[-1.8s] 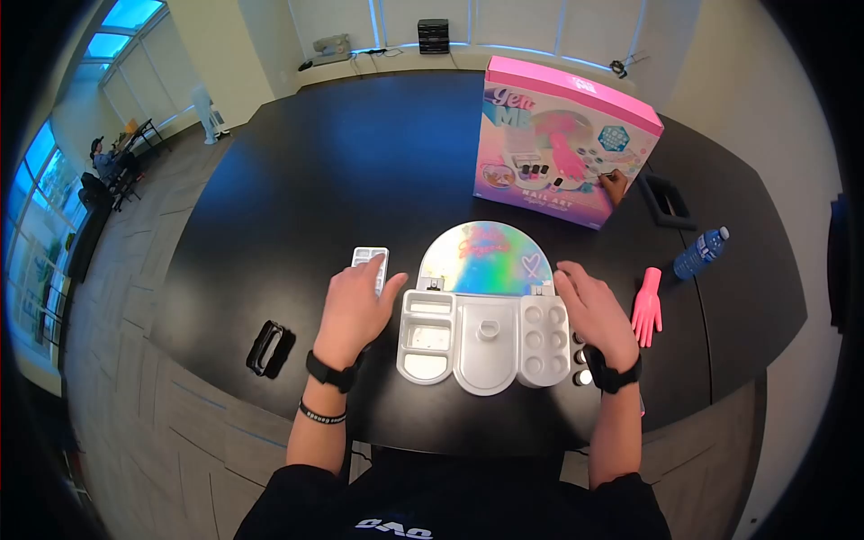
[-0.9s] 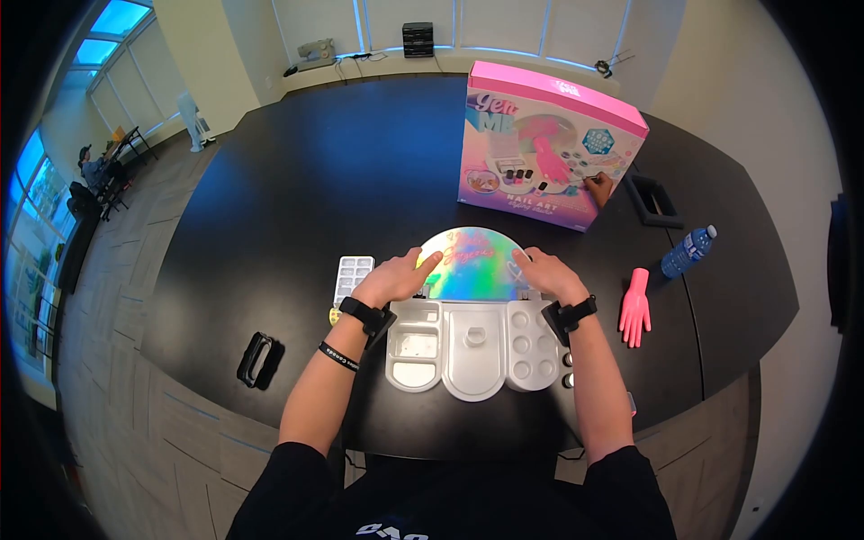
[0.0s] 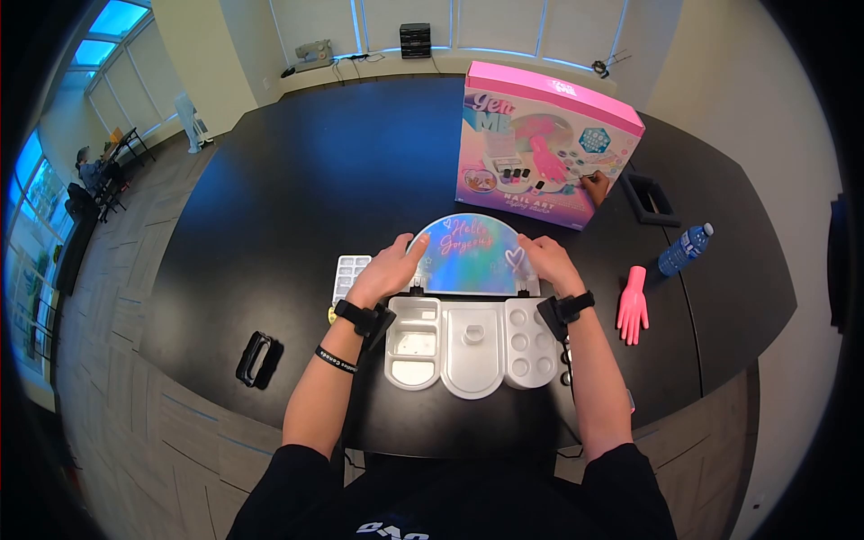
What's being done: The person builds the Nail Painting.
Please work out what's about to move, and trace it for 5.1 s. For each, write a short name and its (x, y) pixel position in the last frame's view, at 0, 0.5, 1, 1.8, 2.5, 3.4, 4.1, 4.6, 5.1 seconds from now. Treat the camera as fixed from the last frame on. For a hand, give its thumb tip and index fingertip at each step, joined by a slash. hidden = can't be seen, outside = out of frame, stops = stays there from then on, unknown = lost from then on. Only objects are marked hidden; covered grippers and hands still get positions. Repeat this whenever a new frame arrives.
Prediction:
holographic semicircular lid of nail station: (470, 256) (479, 247) (477, 264) (476, 281) stops
left hand: (425, 233)/(406, 236) (403, 250)/(404, 238) (404, 275)/(400, 261) (406, 296)/(400, 277) (405, 308)/(401, 279) (398, 318)/(402, 278) (391, 314)/(386, 278) (390, 324)/(377, 342) (369, 319)/(368, 342)
right hand: (517, 233)/(530, 246) (541, 246)/(549, 241) (540, 271)/(552, 257) (546, 291)/(552, 277) (544, 300)/(551, 283) (533, 314)/(554, 284) (610, 285)/(608, 281) (637, 293)/(652, 293) (621, 314)/(646, 289)

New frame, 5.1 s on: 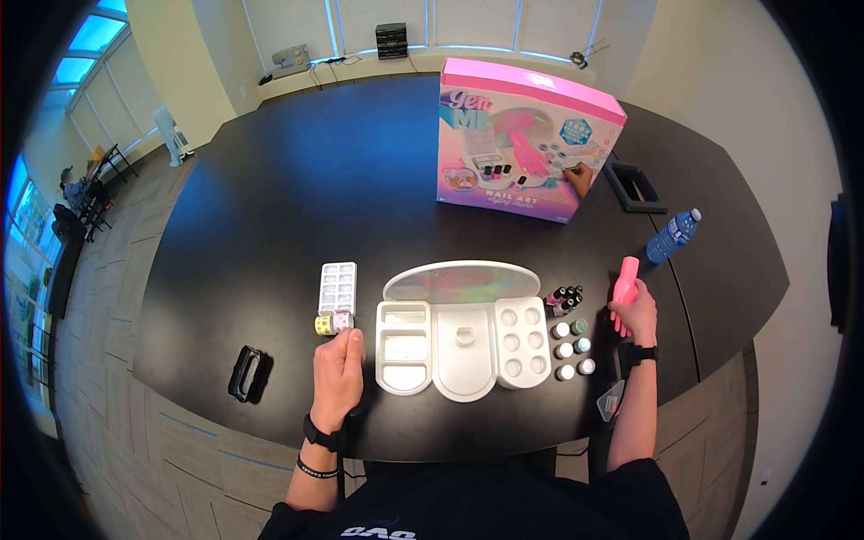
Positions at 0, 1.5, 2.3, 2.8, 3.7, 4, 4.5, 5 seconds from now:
pink practice hand: (624, 294) (477, 337) (471, 337) (468, 340) stops
left hand: (356, 327)/(356, 351) (459, 392)/(460, 330) (449, 386)/(454, 331) (449, 387)/(453, 331) (452, 392)/(453, 325) (458, 390)/(461, 324) (459, 378)/(458, 322) (434, 359)/(431, 310)
right hand: (611, 305)/(635, 278) (461, 366)/(489, 315) (472, 359)/(483, 323) (467, 361)/(479, 325) (469, 360)/(482, 324) (469, 360)/(478, 324) (471, 356)/(476, 323) (485, 351)/(493, 318)

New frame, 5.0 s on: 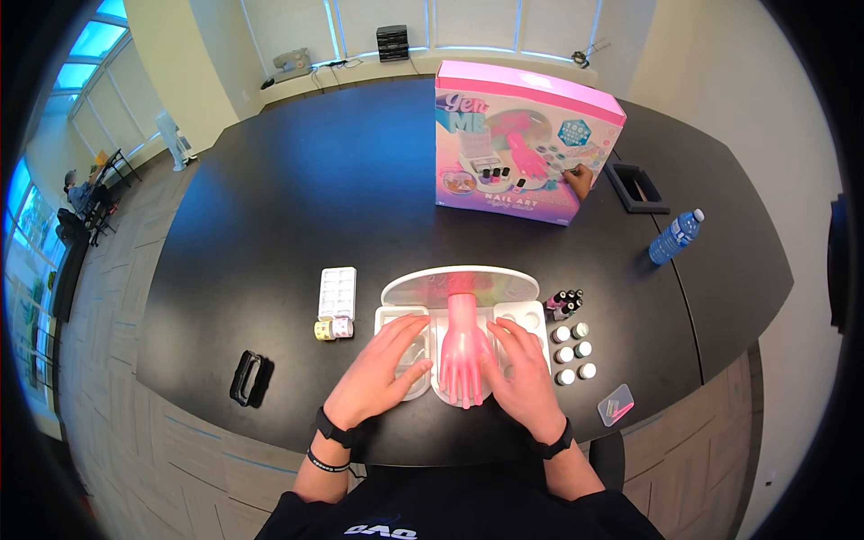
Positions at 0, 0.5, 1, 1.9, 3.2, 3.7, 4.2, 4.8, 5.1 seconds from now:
white compartment case of nails: (337, 293) (337, 293) (343, 288) (350, 283) (398, 306) stops
left hand: (431, 364)/(428, 315) (359, 318)/(350, 295) (360, 304)/(327, 267) (373, 297)/(318, 247) (419, 316)/(377, 275) (420, 323)/(370, 265) (348, 334)/(320, 285) (323, 344)/(325, 305) (325, 341)/(326, 317)
right hand: (482, 356)/(490, 323) (545, 342)/(550, 318) (590, 335)/(594, 318) (589, 338)/(589, 328) unknown

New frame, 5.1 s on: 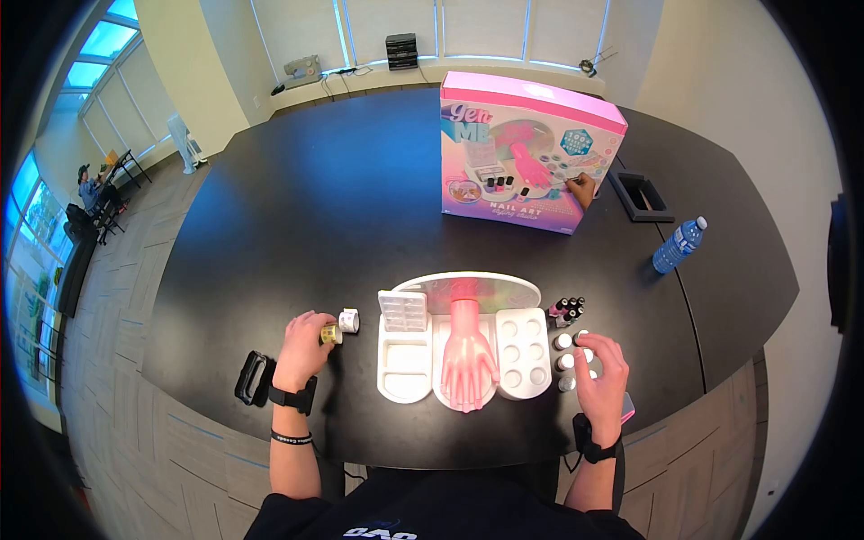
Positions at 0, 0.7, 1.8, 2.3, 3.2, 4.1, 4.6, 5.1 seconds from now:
yellow sticker roll: (331, 333) (343, 338) (390, 352) stops
pale purple sticker roll: (348, 320) (348, 320) (348, 320) (348, 320) (348, 320) (353, 330) (406, 351) (411, 356)
left hand: (330, 344)/(331, 320) (344, 348)/(343, 328) (390, 361)/(394, 341) (388, 362)/(393, 339) (344, 315)/(345, 298) (355, 331)/(349, 320) (411, 356)/(406, 339) (417, 361)/(414, 346)

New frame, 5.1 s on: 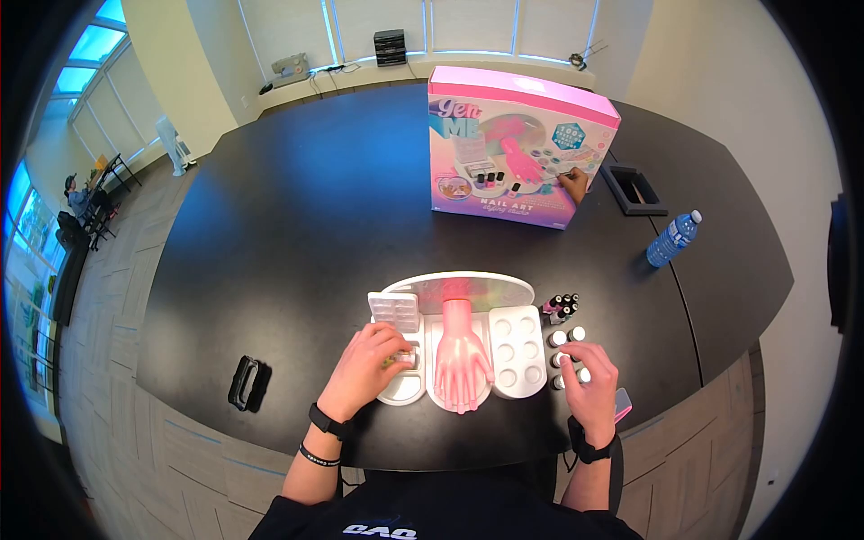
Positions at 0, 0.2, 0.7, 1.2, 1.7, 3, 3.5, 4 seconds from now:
black-capped nail polish bottle: hidden hidden hidden (549, 310) (552, 303) (468, 381) (388, 366) (378, 381)
left hand: (410, 363)/(406, 348) (407, 363)/(405, 348) (401, 361)/(398, 345) (393, 365)/(386, 351) (382, 368)/(375, 356) (472, 388)/(477, 356) (395, 373)/(393, 356) (382, 384)/(381, 372)

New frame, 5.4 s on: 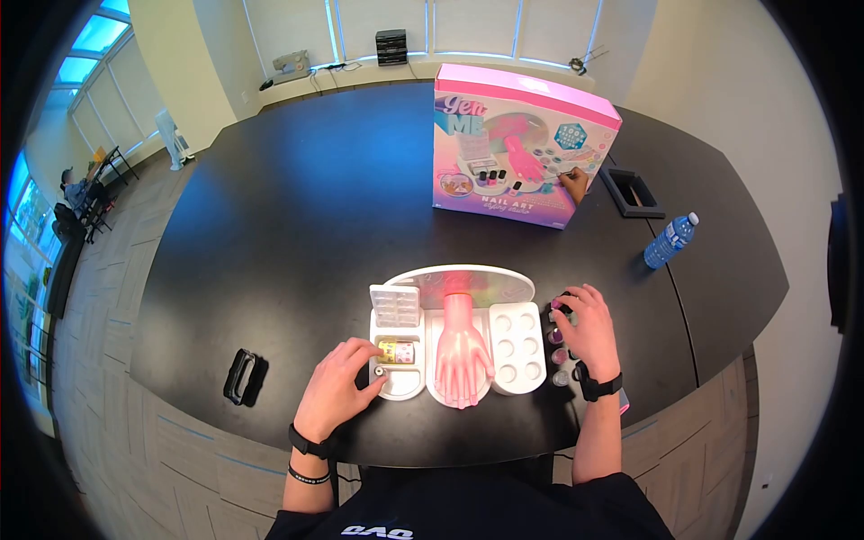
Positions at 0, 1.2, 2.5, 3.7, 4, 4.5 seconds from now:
pink nail polish bottle: (559, 304) (512, 338) (390, 376) stops
left hand: (384, 375)/(379, 351) (414, 391)/(416, 349) (399, 378)/(397, 365) (394, 378)/(393, 366) (391, 378)/(391, 364) (399, 388)/(394, 357)
right hand: (556, 312)/(560, 299) (524, 347)/(514, 337) (571, 323)/(574, 300) (570, 320)/(575, 295) (561, 316)/(570, 294) (569, 310)/(577, 285)

